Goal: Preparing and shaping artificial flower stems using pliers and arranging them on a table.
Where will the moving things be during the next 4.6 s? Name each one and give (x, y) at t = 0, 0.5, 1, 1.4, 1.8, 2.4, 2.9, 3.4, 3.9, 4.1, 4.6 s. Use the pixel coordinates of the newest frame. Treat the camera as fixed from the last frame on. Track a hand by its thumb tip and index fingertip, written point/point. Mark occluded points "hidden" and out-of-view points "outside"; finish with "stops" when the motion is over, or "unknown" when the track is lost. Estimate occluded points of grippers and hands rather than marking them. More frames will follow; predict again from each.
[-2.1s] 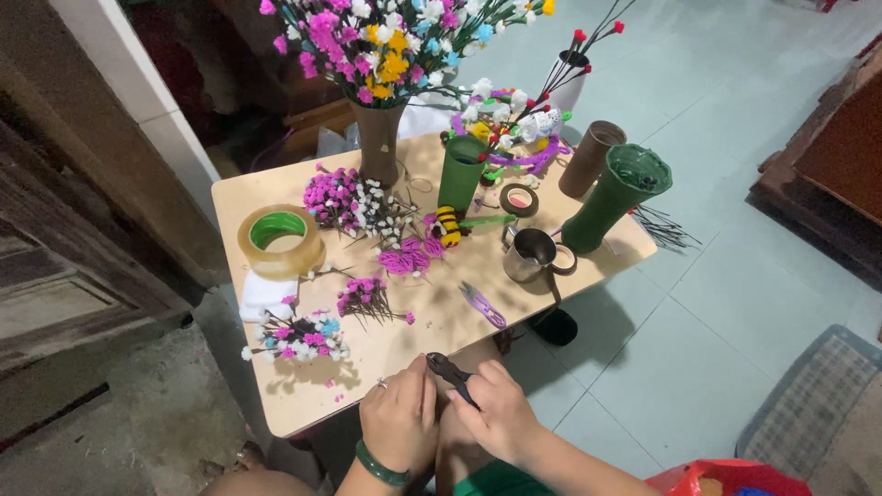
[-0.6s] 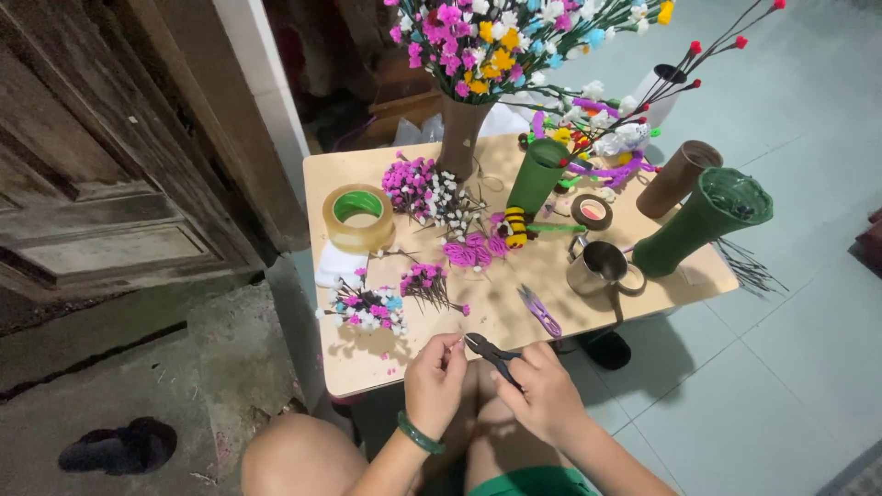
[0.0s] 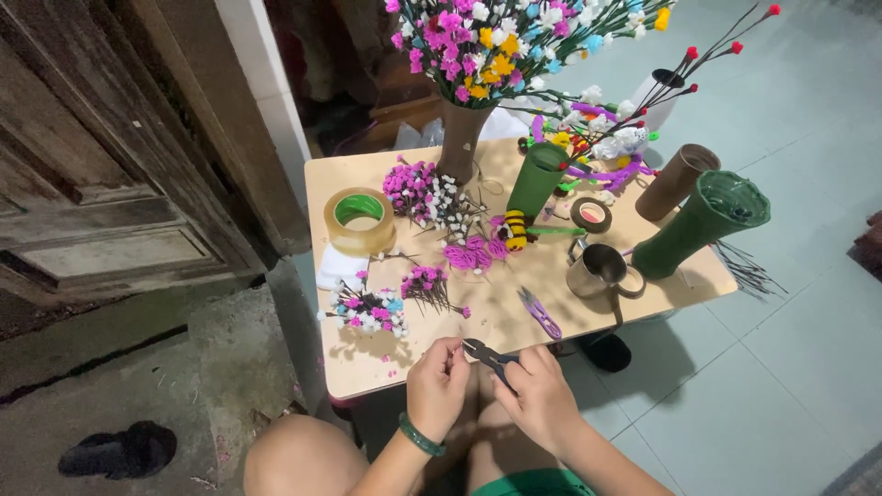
black pliers: (491, 358) (491, 361) (495, 366) (478, 429) (508, 346) (506, 353) (505, 347) (521, 346) (508, 347) (521, 353) (539, 345)
thin metal wire: (462, 346) (467, 344) (468, 348) (454, 333) (448, 336) (470, 369) (463, 357) (472, 325) (488, 349) (492, 356) (509, 356)
left hand: (459, 355)/(461, 344) (463, 352)/(470, 345) (461, 353)/(466, 352) (452, 342)/(461, 341) (440, 340)/(450, 335) (460, 346)/(470, 349) (447, 334)/(455, 338) (466, 332)/(471, 321) (483, 352)/(488, 343) (484, 356)/(489, 350) (483, 369)/(500, 366)
right hand: (494, 380)/(504, 380) (494, 387)/(507, 397) (499, 389)/(513, 398) (481, 434)/(495, 435) (516, 370)/(525, 367) (515, 378)/(525, 368) (515, 371)/(526, 362) (523, 372)/(536, 352) (489, 370)/(487, 358) (501, 366)/(502, 364) (537, 363)/(533, 346)

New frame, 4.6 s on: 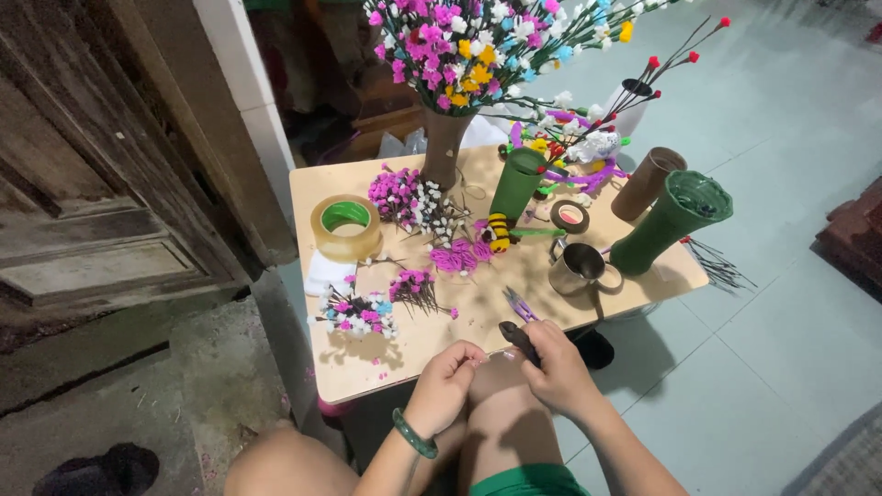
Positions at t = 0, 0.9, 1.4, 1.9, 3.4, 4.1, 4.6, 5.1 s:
black pliers: (522, 342) (487, 363) (487, 352) (485, 353) (503, 327) (504, 329) (524, 334) (521, 358)
thin metal wire: (493, 354) (453, 338) (457, 336) (455, 339) (457, 373) (459, 373) (452, 347) (475, 357)
left hand: (469, 367)/(485, 364) (447, 349)/(455, 338) (450, 351)/(454, 334) (447, 354)/(455, 337) (441, 336)/(448, 331) (455, 328)/(455, 326) (456, 315)/(454, 311) (449, 321)/(453, 314)
right hand: (521, 359)/(516, 343) (492, 383)/(512, 388) (491, 371)/(504, 375) (488, 371)/(499, 370) (507, 349)/(523, 351) (510, 349)/(521, 344) (521, 352)/(536, 356) (503, 371)/(503, 355)

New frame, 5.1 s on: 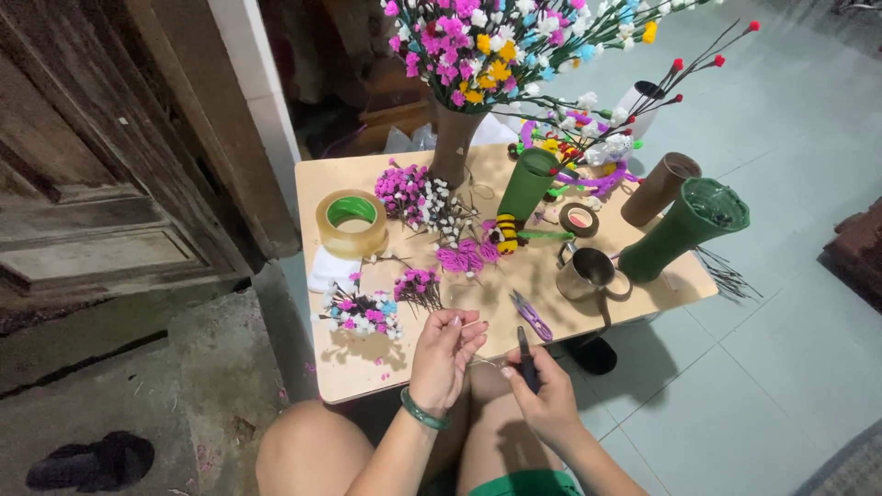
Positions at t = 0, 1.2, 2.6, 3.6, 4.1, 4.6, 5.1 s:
black pliers: (528, 362) (561, 337) (499, 364) (493, 377) (509, 383) (522, 379) (515, 358)
thin metal wire: (481, 360) (521, 354) (477, 346) (475, 330) (483, 332) (485, 348) (484, 354)
left hand: (455, 322)/(459, 315) (504, 371)/(512, 362) (468, 357)/(470, 344) (470, 352)/(474, 332) (468, 350)/(480, 327) (469, 364)/(481, 343) (468, 371)/(481, 358)
right hand: (509, 375)/(509, 359) (539, 357)/(542, 331) (494, 385)/(509, 400) (500, 393)/(505, 413) (526, 379)/(548, 415) (521, 398)/(534, 402) (521, 369)/(538, 370)

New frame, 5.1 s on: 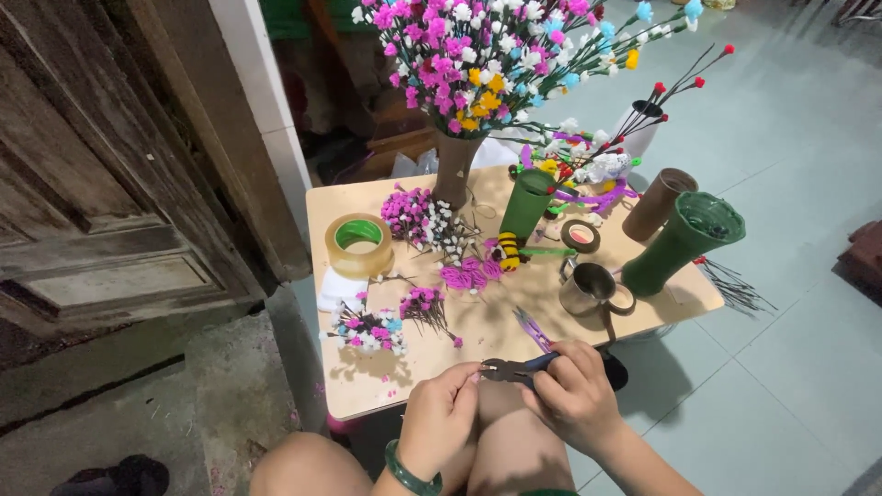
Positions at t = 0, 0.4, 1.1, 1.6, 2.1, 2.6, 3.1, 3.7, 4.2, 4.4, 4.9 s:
black pliers: (517, 371) (527, 372) (512, 382) (515, 388) (517, 383) (526, 396) (518, 396) (518, 395) (521, 394) (536, 377) (512, 395)
thin metal wire: (487, 368) (488, 349) (488, 361) (489, 369) (493, 373) (496, 381) (449, 390) (452, 386) (470, 376) (503, 368) (485, 370)
left hand: (471, 385)/(484, 372) (473, 379)/(486, 348) (482, 375)/(485, 366) (483, 384)/(491, 382) (486, 385)/(494, 386) (490, 397)/(497, 394) (486, 393)/(491, 383) (480, 397)/(491, 377) (483, 392)/(494, 374) (490, 387)/(495, 376) (484, 382)/(490, 375)
right hand: (522, 382)/(539, 382) (540, 393)/(548, 407) (520, 405)/(529, 423) (521, 410)/(527, 427) (524, 407)/(546, 420) (531, 419)/(532, 426) (525, 421)/(552, 436) (528, 417)/(538, 437) (533, 414)/(542, 431) (544, 400)/(543, 419) (520, 414)/(522, 435)

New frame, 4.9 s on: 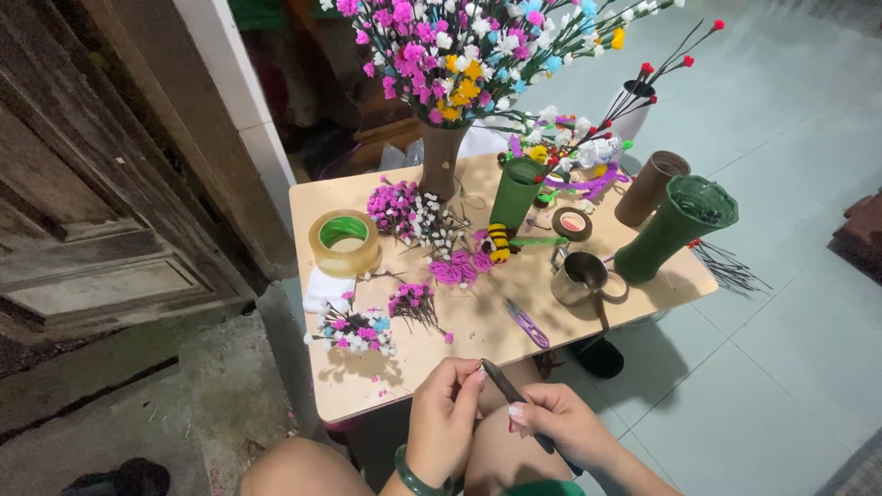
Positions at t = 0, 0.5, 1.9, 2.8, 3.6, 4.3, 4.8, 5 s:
thin metal wire: (480, 368) (460, 380) (481, 384) (454, 383) (480, 382) (477, 373) (475, 382) (472, 428)
right hand: (517, 410)/(519, 431) (520, 412)/(530, 433) (519, 421)/(542, 435) (526, 407)/(539, 424) (518, 423)/(541, 432) (521, 414)/(533, 432) (511, 419)/(525, 431) (507, 421)/(532, 434)

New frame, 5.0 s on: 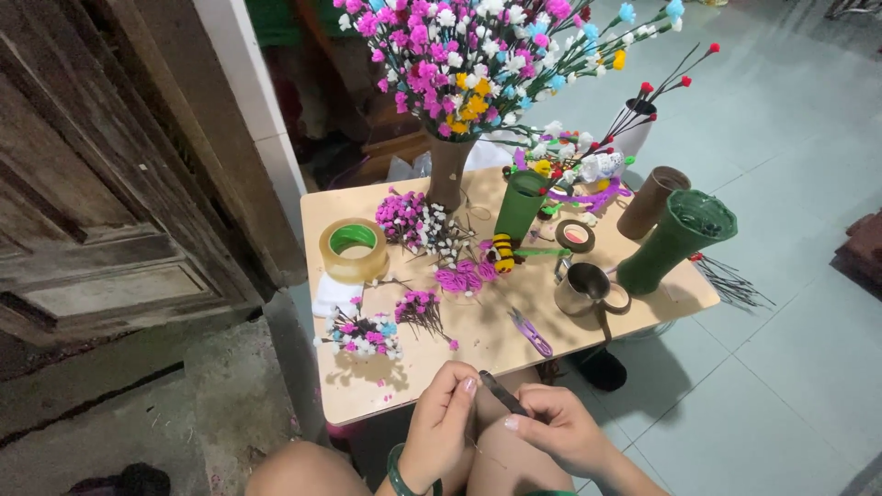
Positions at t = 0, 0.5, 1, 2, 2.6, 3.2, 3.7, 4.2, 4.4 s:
black pliers: (506, 397) (509, 396) (511, 397) (513, 377) (513, 373) (535, 368) (547, 350) (522, 379) (516, 386)
thin metal wire: (475, 430) (469, 413) (476, 404) (471, 390) (474, 378) (500, 376) (500, 372) (487, 345) (482, 348)
left hand: (469, 385)/(481, 388) (471, 376)/(478, 384) (474, 380)/(480, 385) (458, 373)/(471, 363) (461, 378)/(473, 366) (465, 386)/(479, 386) (471, 390)/(486, 376) (477, 386)/(486, 374) (474, 383)/(480, 365)
right hand: (509, 424)/(535, 437) (523, 417)/(533, 436) (519, 419)/(530, 437) (517, 402)/(534, 416) (516, 397)/(535, 415) (544, 387)/(555, 406) (559, 370)/(555, 383) (528, 403)/(545, 418) (520, 411)/(540, 421)

